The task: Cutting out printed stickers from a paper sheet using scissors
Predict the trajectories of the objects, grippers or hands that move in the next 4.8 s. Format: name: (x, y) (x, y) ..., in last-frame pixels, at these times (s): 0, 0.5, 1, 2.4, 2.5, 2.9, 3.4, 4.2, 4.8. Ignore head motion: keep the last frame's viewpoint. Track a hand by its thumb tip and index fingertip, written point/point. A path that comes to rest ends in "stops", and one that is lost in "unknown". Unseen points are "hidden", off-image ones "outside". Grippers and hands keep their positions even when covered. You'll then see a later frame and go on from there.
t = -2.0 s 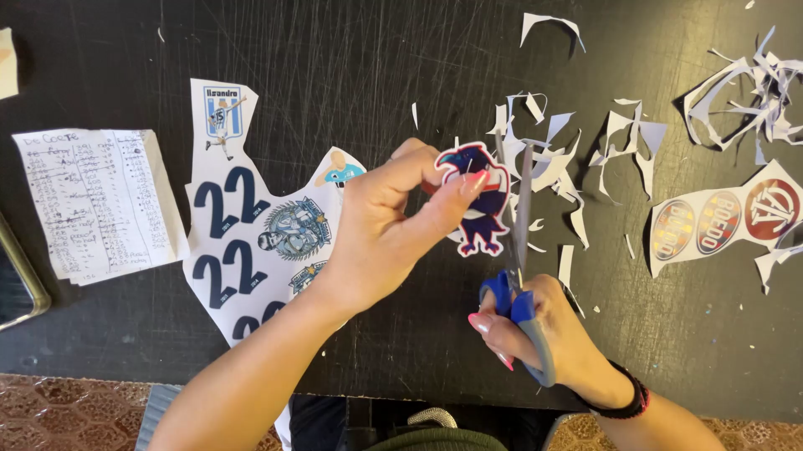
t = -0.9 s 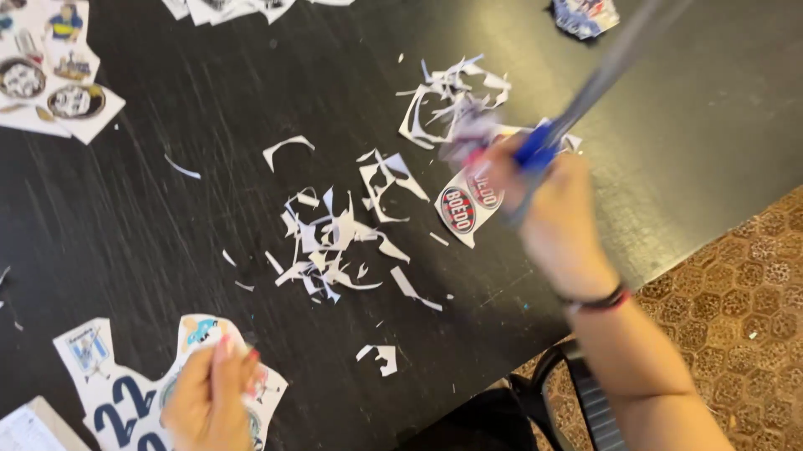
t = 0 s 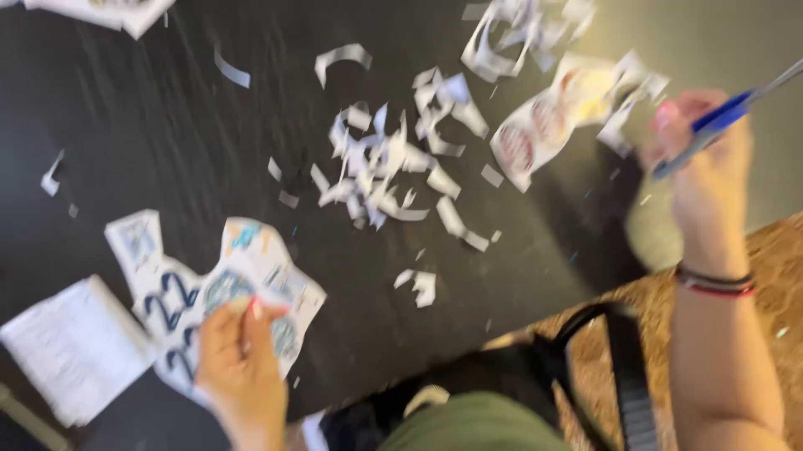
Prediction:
blue and grey scissors: (734, 110) (525, 138) (630, 81) outside outside outside (592, 18) (350, 221) (356, 221)
oval BOEDO sticker: (548, 123) (548, 123) (548, 123) (503, 91) (503, 89) (509, 65) (349, 110) (259, 219) (270, 215)
oval BOEDO sticker: (516, 147) (516, 147) (516, 147) hidden hidden hidden (323, 173) (217, 278) (234, 270)
round red monogram sticker: (587, 93) (587, 93) (587, 93) (553, 92) (550, 90) (558, 76) (377, 17) (274, 156) (269, 152)
left hand: (255, 312)/(251, 308) (263, 351)/(258, 340) (255, 365)/(252, 353) (497, 122)/(494, 74) (486, 129)/(500, 53) (483, 107)/(503, 47) (327, 100)/(319, 61) (244, 190)/(227, 173) (252, 191)/(236, 178)
right hand: (665, 109)/(680, 108) (506, 161)/(540, 109) (610, 62)/(629, 60) (627, 25)/(629, 11) (616, 39)/(610, 20) (610, 16)/(608, 1) (544, 78)/(526, 80) (351, 277)/(389, 284) (351, 271)/(408, 282)

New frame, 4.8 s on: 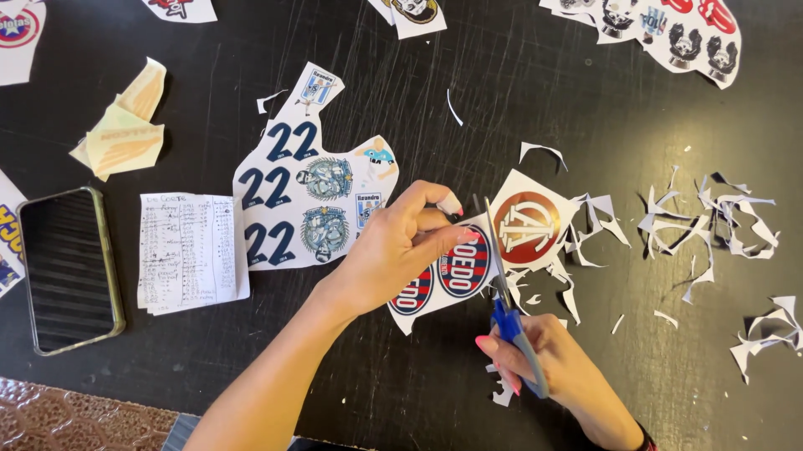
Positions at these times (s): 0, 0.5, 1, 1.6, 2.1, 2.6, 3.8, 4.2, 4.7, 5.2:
blue and grey scissors: (503, 301) (542, 269) (664, 278) (615, 268) (516, 308) (516, 318) (642, 296) (525, 316) (530, 320) (537, 315)
oval BOEDO sticker: (463, 262) (468, 231) (497, 287) (452, 205) (488, 245) (489, 250) (510, 278) (487, 239) (501, 261) (508, 266)
oval BOEDO sticker: (412, 289) (458, 284) (556, 304) (515, 177) (552, 220) (558, 222) (523, 220) stops
round red monogram sticker: (527, 227) (493, 207) stops
left hand: (464, 235)/(448, 213) (454, 214)/(436, 191) (503, 276)/(481, 279) (460, 213)/(448, 247) (490, 251)/(506, 266) (492, 258)/(500, 275) (522, 294)/(527, 302) (501, 259)/(520, 258) (511, 274)/(516, 293) (515, 279)/(526, 285)
right hand: (476, 341)/(521, 385) (504, 316)/(485, 306) (579, 272)/(585, 253) (627, 308)/(533, 324) (474, 346)/(487, 376) (472, 334)/(505, 384) (558, 296)/(560, 306) (481, 350)/(482, 365) (482, 339)/(491, 367) (494, 349)/(495, 362)

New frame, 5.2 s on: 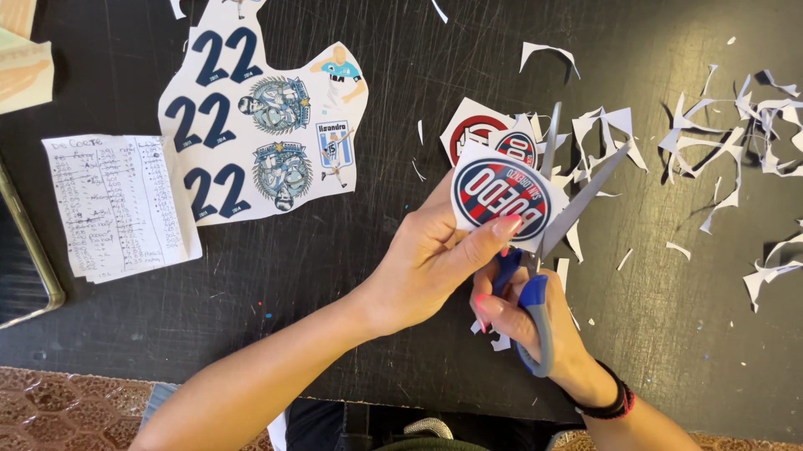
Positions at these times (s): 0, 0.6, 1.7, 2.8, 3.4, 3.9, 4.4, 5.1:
blue and grey scissors: (534, 261) (536, 263) (530, 265) (529, 267) (512, 264) (529, 267) (529, 268) (528, 273)
oval BOEDO sticker: (502, 199) (503, 203) (502, 191) (508, 182) (493, 184) (505, 210) stops
left hand: (508, 225)/(522, 230) (511, 230)/(516, 239) (502, 222)/(513, 222) (493, 220)/(513, 204) (492, 209)/(500, 225) (501, 237)/(515, 245) (502, 237)/(502, 269) (501, 239)/(507, 259)
right hand: (483, 304)/(485, 313) (478, 293)/(494, 321) (479, 290)/(495, 315) (476, 287)/(501, 326) (455, 293)/(484, 338) (469, 303)/(476, 321) (467, 298)/(492, 333) (470, 297)/(492, 337)

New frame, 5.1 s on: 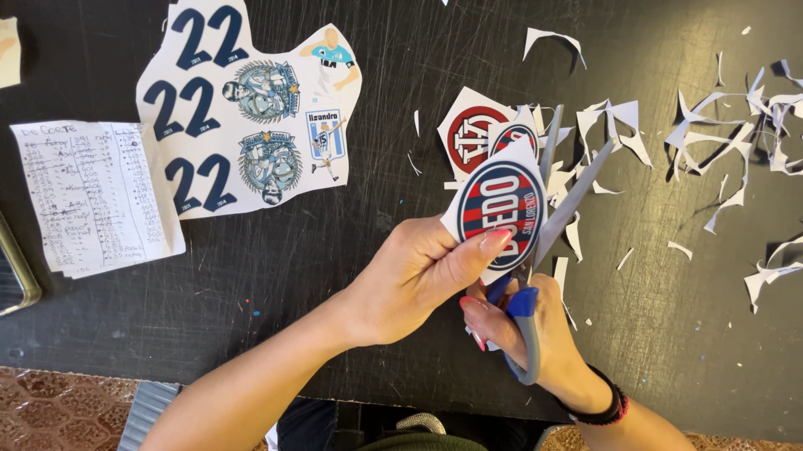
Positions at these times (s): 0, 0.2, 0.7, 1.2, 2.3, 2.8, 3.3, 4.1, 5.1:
blue and grey scissors: (526, 276) (526, 276) (524, 269) (529, 278) (526, 279) (525, 278) (521, 280) (518, 284) (516, 289)
oval BOEDO sticker: (499, 214) (499, 215) (499, 209) (508, 233) (503, 231) (501, 233) (496, 233) (491, 237) (481, 247)
left hand: (498, 244)/(504, 264) (497, 247)/(491, 275) (494, 243)/(489, 265) (501, 262)/(487, 284) (502, 262)/(485, 290) (500, 264)/(476, 287) (491, 266)/(485, 284) (486, 272)/(487, 281) (476, 280)/(454, 293)
right hand: (464, 299)/(487, 340) (463, 300)/(488, 338) (468, 307)/(486, 334) (471, 299)/(499, 316) (468, 295)/(498, 322) (465, 292)/(508, 329) (463, 294)/(498, 335) (463, 294)/(497, 336) (462, 301)/(496, 345)

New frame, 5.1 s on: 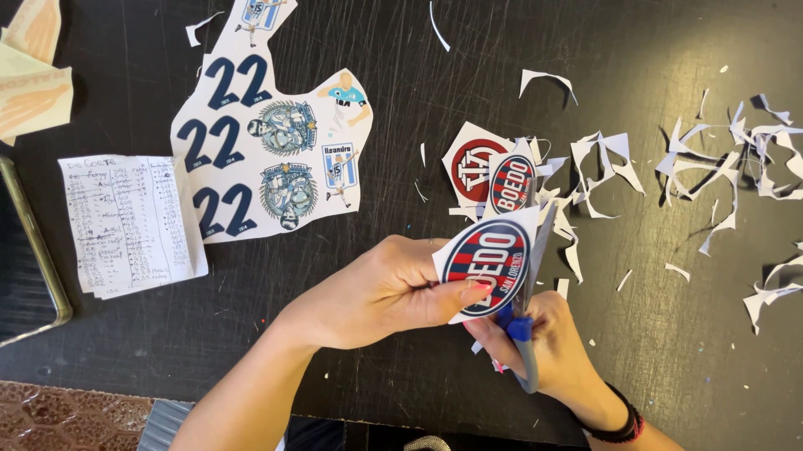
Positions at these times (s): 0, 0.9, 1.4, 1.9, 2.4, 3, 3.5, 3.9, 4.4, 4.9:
blue and grey scissors: (519, 309) (522, 310) (522, 286) (543, 281) (549, 282) (549, 287) (546, 287) (543, 288) (539, 289) (535, 291)
oval BOEDO sticker: (484, 268) (474, 271) (496, 227) (512, 245) (514, 250) (514, 248) (510, 243) (505, 241) (494, 236) (487, 235)
left hand: (480, 298)/(461, 311) (460, 300)/(442, 316) (450, 285)/(479, 277) (501, 264)/(477, 306) (500, 270)/(489, 316) (490, 268)/(477, 305) (483, 260)/(470, 297) (478, 254)/(466, 291) (462, 242)/(453, 280) (456, 239)/(448, 278)
right hand: (468, 322)/(502, 364) (472, 328)/(504, 359) (468, 305)/(498, 341) (491, 318)/(484, 322) (492, 317)/(491, 327) (492, 319)/(517, 343) (490, 316)/(506, 345) (488, 316)/(500, 335) (484, 316)/(514, 358) (483, 319)/(523, 368)

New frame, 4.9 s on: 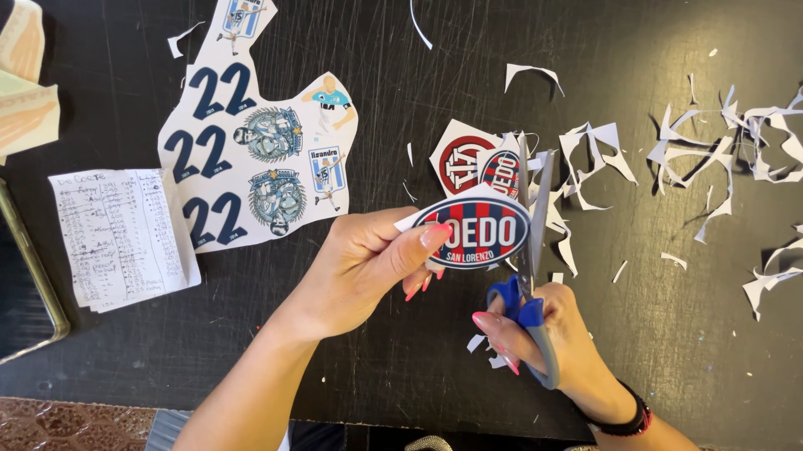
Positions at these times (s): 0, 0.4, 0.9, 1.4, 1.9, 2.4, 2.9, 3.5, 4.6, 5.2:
blue and grey scissors: (526, 286) (521, 286) (514, 290) (501, 287) (512, 282) (514, 291) (516, 299) (519, 299) (531, 303) (529, 305)
oval BOEDO sticker: (470, 232) (461, 228) (454, 215) (458, 221) (471, 230) (466, 233) (464, 238) (455, 241) (446, 255) (445, 244)
left hand: (438, 237)/(434, 277) (423, 225)/(410, 268) (395, 201)/(442, 197) (471, 241)/(469, 272) (480, 251)/(475, 281) (477, 256)/(462, 292) (469, 263)/(455, 300) (459, 267)/(438, 301) (449, 287)/(428, 311) (447, 274)/(441, 299)
right hand: (475, 315)/(516, 363) (472, 317)/(518, 364) (466, 317)/(509, 368) (447, 321)/(472, 349) (463, 321)/(481, 343) (462, 325)/(496, 358) (463, 327)/(483, 351) (470, 328)/(520, 367) (491, 335)/(534, 348) (495, 362)/(520, 365)

